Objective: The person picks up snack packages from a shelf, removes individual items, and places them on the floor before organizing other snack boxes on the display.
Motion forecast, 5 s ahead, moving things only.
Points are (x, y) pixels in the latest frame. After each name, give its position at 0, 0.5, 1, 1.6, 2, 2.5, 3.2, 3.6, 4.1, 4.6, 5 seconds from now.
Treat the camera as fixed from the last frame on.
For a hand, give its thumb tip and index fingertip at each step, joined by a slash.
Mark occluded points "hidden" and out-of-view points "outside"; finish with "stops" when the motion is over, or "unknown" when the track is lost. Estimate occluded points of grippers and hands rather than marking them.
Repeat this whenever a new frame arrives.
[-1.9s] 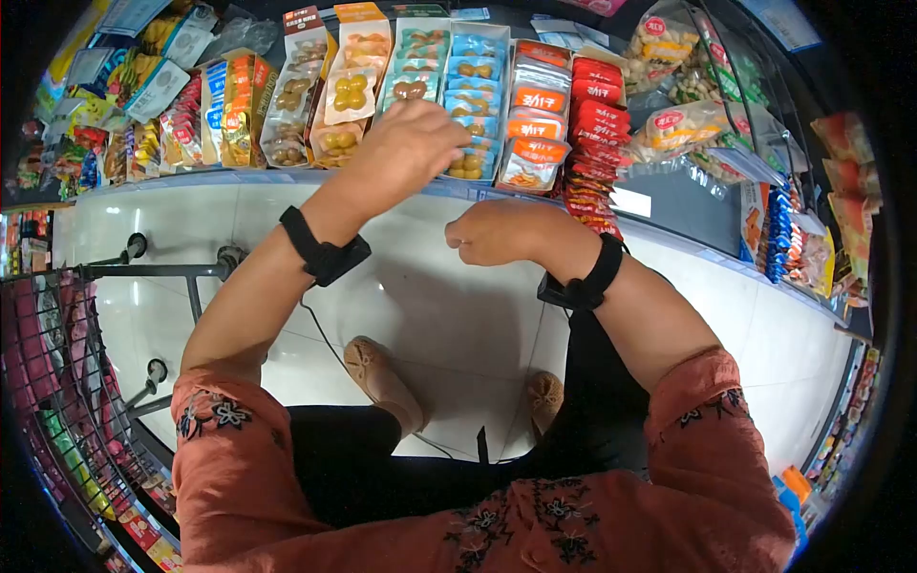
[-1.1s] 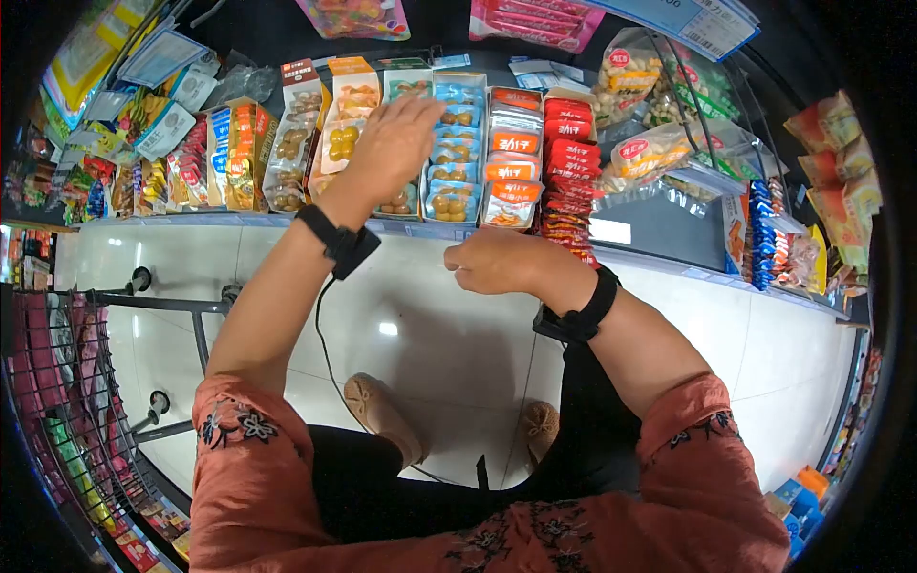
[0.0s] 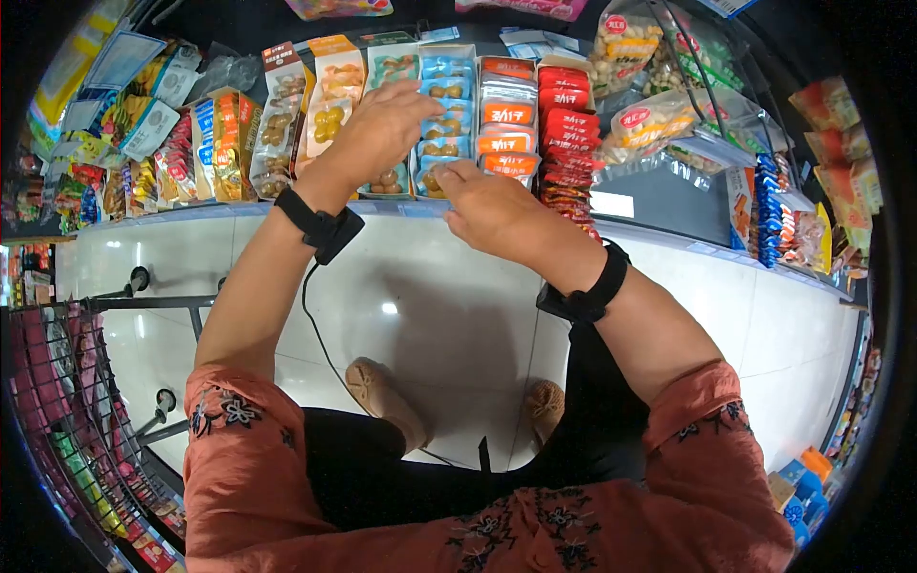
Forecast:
blue quail egg snack packet: (433, 179) (433, 179) (437, 183) (435, 158) (470, 108) (475, 107) (479, 86) (474, 89) (472, 85) (470, 89) (463, 96)
left hand: (412, 125)/(440, 108) (409, 138)/(435, 127) (416, 155)/(434, 144) (418, 136)/(415, 131) (431, 170)/(435, 156) (429, 178)/(435, 167) (435, 174)/(442, 143) (431, 172)/(442, 135) (440, 167)/(454, 126) (437, 171)/(447, 142) (440, 177)/(446, 151)
right hand: (456, 208)/(444, 179) (459, 217)/(450, 183) (471, 200)/(461, 178) (464, 149)/(464, 145) (500, 98)/(501, 93) (505, 97)/(503, 91) (510, 75)/(505, 77) (504, 80)/(501, 78) (506, 78)/(502, 75) (499, 80)/(495, 79) (488, 86)/(486, 84)

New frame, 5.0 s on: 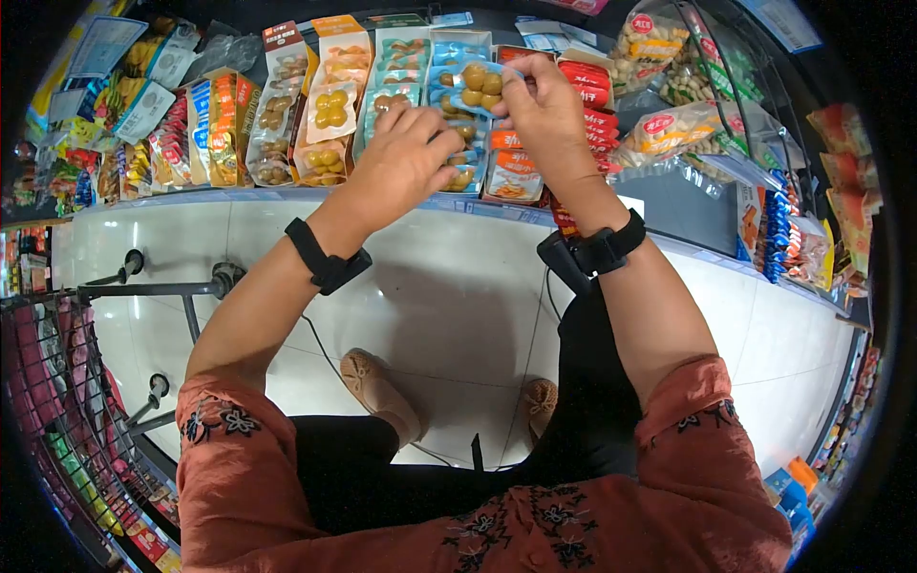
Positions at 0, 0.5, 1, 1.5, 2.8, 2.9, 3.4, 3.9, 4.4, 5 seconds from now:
blue quail egg snack packet: (481, 87) (456, 91) (440, 111) (442, 128) (447, 158) stops
left hand: (448, 171)/(457, 144) (443, 163)/(451, 128) (446, 185)/(452, 154) (450, 186)/(452, 150) (426, 142)/(427, 133) (424, 138)/(421, 130) (448, 158)/(449, 127) (443, 152)/(442, 127) (441, 163)/(448, 125) (469, 150)/(465, 101)
right hand: (506, 77)/(503, 75) (490, 80)/(492, 78) (469, 100)/(474, 94) (476, 119)/(471, 113) (485, 109)/(481, 101) (486, 110)/(483, 103) (489, 111)/(483, 103) (497, 104)/(493, 95) (497, 106)/(492, 98) (508, 108)/(503, 99)

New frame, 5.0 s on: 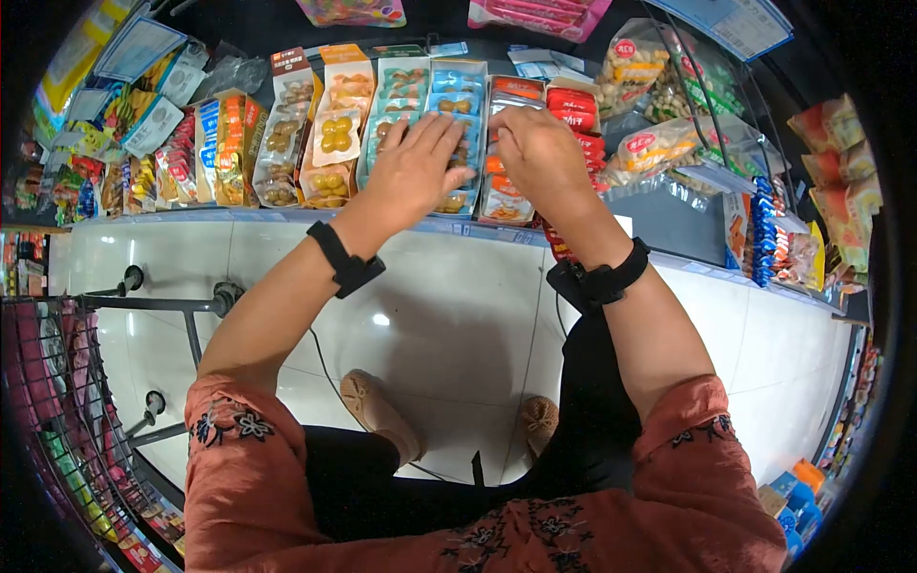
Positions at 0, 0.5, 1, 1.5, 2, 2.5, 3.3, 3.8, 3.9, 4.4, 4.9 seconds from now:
left hand: (466, 174)/(462, 128) (471, 149)/(464, 115) (478, 140)/(470, 107) (441, 96)/(439, 89) (457, 105)/(451, 100) (460, 107)/(453, 99) (449, 99)/(458, 86) (457, 102)/(461, 96) (462, 106)/(464, 98) (464, 102)/(461, 94) (445, 107)/(448, 100)

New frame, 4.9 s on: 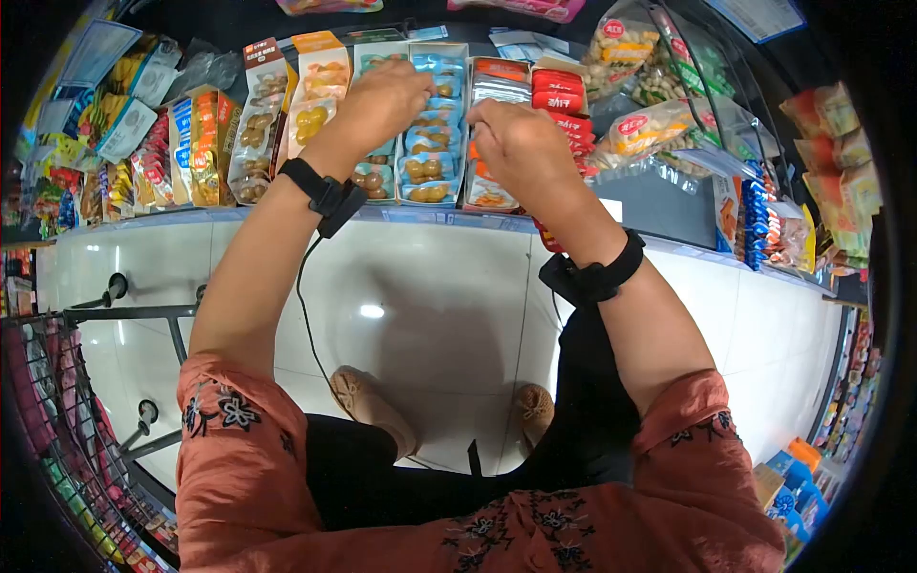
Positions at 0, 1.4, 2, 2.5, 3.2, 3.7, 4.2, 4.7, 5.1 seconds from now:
left hand: (424, 92)/(428, 85) (370, 217)/(364, 183) (350, 209)/(346, 200) (363, 223)/(361, 202) (292, 224)/(286, 209) (240, 220)/(238, 217) (179, 216)/(185, 214) (163, 224)/(162, 214) (191, 216)/(193, 201)
right hand: (483, 128)/(479, 124) (404, 248)/(401, 220) (415, 206)/(413, 192) (430, 211)/(428, 205) (418, 259)/(429, 249) (363, 250)/(371, 238) (531, 116)/(517, 126) (610, 240)/(613, 196) (607, 231)/(608, 190)

